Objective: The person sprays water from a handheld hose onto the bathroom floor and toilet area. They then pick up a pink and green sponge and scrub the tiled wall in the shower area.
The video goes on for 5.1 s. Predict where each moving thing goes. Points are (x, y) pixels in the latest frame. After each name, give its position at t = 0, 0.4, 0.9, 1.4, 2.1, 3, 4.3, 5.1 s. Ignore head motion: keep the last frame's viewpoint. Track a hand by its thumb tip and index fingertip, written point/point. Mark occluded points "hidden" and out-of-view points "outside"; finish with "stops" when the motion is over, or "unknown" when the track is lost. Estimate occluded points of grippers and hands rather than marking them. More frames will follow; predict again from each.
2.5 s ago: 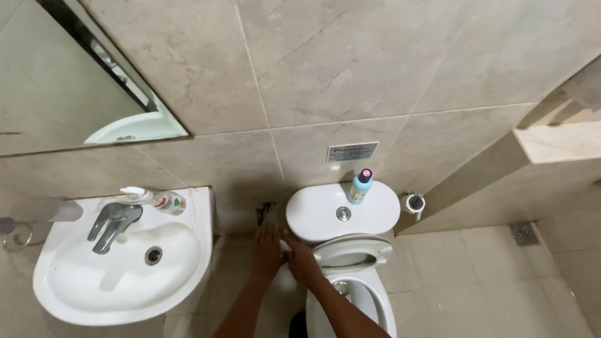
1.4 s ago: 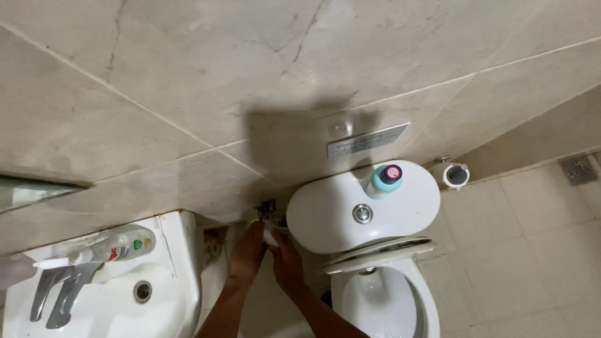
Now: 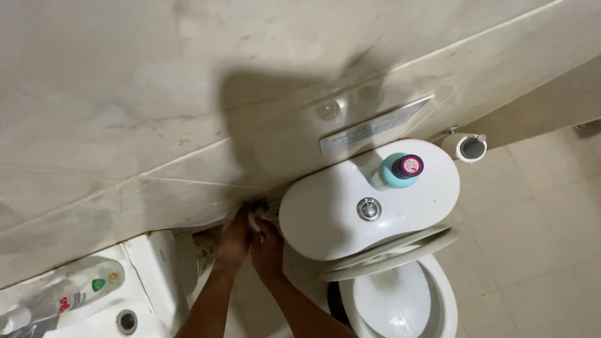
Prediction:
left hand: (252, 230)/(249, 209) (261, 243)/(260, 217) unknown
right hand: (251, 229)/(255, 215) (266, 243)/(264, 224) unknown

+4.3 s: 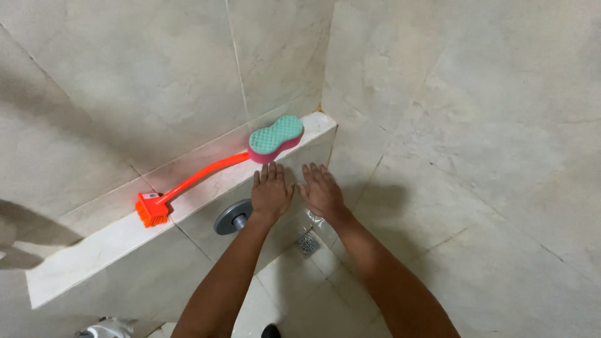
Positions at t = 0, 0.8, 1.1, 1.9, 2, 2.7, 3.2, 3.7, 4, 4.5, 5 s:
pink and green sponge: (276, 138) (276, 138) (304, 123) (310, 117) (310, 115) (318, 85) (305, 69) outside outside outside outside
left hand: (293, 186)/(279, 166) (298, 162)/(284, 142) (300, 159)/(284, 138) (298, 161)/(282, 134) (298, 160)/(282, 133) (294, 135)/(282, 107) (281, 120)/(271, 90) (225, 41)/outside (215, 31)/outside (193, 26)/outside (177, 34)/outside
right hand: (301, 186)/(307, 166) (301, 164)/(304, 139) (303, 161)/(296, 137) (300, 157)/(290, 131) (301, 157)/(292, 132) (300, 134)/(296, 107) (287, 121)/(283, 91) (242, 54)/(228, 6) (233, 43)/outside (215, 29)/outside (208, 35)/outside

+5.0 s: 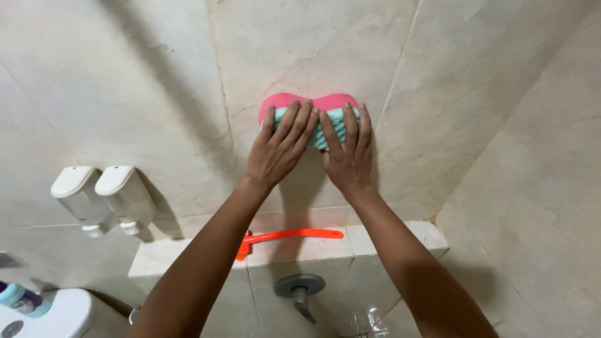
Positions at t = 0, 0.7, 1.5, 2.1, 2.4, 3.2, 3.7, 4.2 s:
pink and green sponge: (311, 120) (311, 106) (354, 122) (373, 134) (354, 127) (289, 156) (256, 147) (251, 163)
left hand: (304, 134)/(314, 105) (304, 122)/(314, 88) (345, 136)/(360, 108) (365, 148)/(386, 120) (344, 143)/(363, 116) (283, 171)/(290, 145) (250, 162)/(256, 137) (245, 177)/(251, 155)
right hand: (333, 136)/(324, 109) (328, 124)/(324, 93) (373, 144)/(370, 115) (384, 153)/(394, 128) (368, 150)/(374, 122) (312, 171)/(299, 149) (286, 164)/(265, 140) (281, 173)/(258, 156)

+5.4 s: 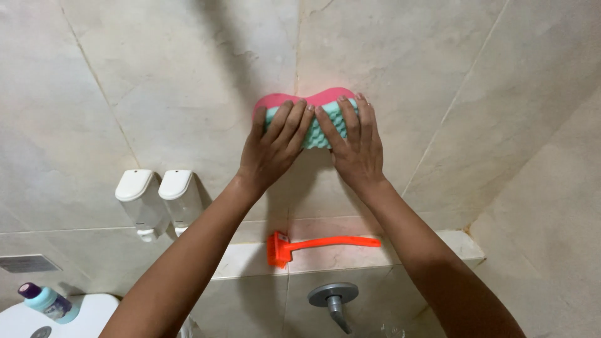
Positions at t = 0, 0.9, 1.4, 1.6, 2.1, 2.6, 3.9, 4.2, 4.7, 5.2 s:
pink and green sponge: (306, 117) (368, 88) (420, 84) (426, 95) (417, 95) (431, 109) (379, 160) (369, 171) (342, 196) (403, 203)
left hand: (303, 136)/(308, 107) (357, 103)/(375, 69) (414, 97)/(439, 64) (418, 111)/(445, 78) (418, 123)/(438, 78) (423, 125)/(452, 95) (373, 176)/(389, 151) (361, 185)/(377, 162) (333, 211)/(347, 190) (394, 219)/(412, 199)
right hand: (339, 129)/(319, 108) (397, 106)/(385, 73) (435, 109)/(445, 73) (442, 118)/(452, 86) (423, 123)/(445, 87) (445, 128)/(459, 102) (396, 176)/(397, 157) (385, 183)/(386, 167) (368, 208)/(359, 193) (425, 217)/(423, 203)

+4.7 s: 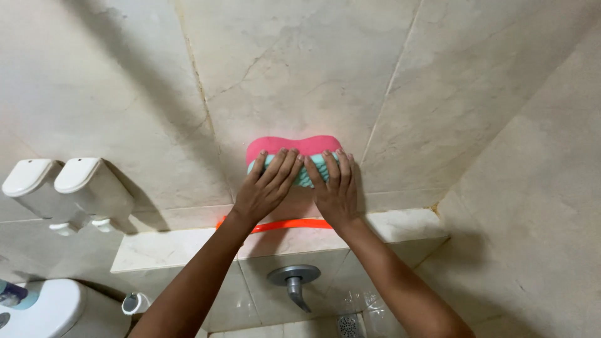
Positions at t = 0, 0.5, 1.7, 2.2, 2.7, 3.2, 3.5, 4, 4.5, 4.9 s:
pink and green sponge: (295, 161) (358, 165) (306, 165) (360, 158) (397, 160) (390, 125) (439, 85) (441, 104) (349, 84) (350, 94)
left hand: (287, 177)/(299, 155) (350, 183)/(367, 161) (293, 182)/(309, 161) (352, 174)/(370, 151) (389, 178)/(411, 156) (382, 144)/(407, 116) (433, 104)/(467, 68) (432, 119)/(467, 92) (338, 103)/(361, 69) (341, 110)/(360, 77)
right hand: (324, 172)/(309, 157) (382, 179)/(376, 165) (331, 178)/(320, 164) (388, 172)/(380, 156) (419, 175)/(419, 159) (420, 138)/(417, 119) (468, 103)/(476, 77) (459, 125)/(478, 98) (383, 103)/(375, 72) (390, 107)/(373, 81)

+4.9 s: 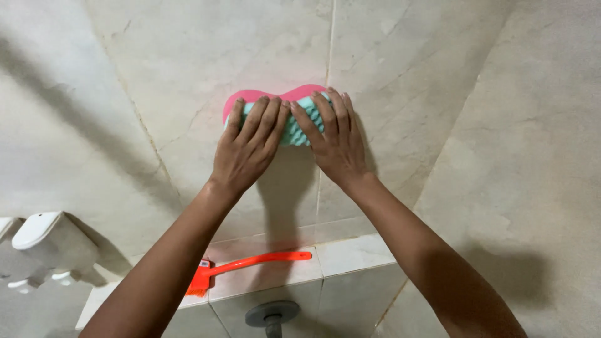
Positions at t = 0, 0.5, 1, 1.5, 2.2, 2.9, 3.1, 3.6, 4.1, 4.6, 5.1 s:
pink and green sponge: (279, 115) (351, 124) (342, 191) (383, 221) (426, 217) (461, 156) (462, 143) (459, 178) (508, 158) (559, 164) outside
left hand: (274, 130)/(283, 100) (348, 142)/(365, 111) (335, 208)/(356, 186) (373, 245)/(400, 219) (422, 239)/(452, 217) (459, 178)/(490, 152) (463, 166)/(494, 138) (456, 202)/(490, 180) (496, 182)/(529, 149) (523, 193)/(533, 142) (547, 203)/(585, 169)
right hand: (320, 122)/(295, 102) (382, 142)/(374, 117) (366, 204)/(365, 187) (412, 239)/(409, 221) (456, 245)/(463, 220) (472, 176)/(501, 153) (474, 169)/(503, 144) (466, 201)/(499, 185) (553, 188)/(553, 150) (567, 186)/(555, 145) outside

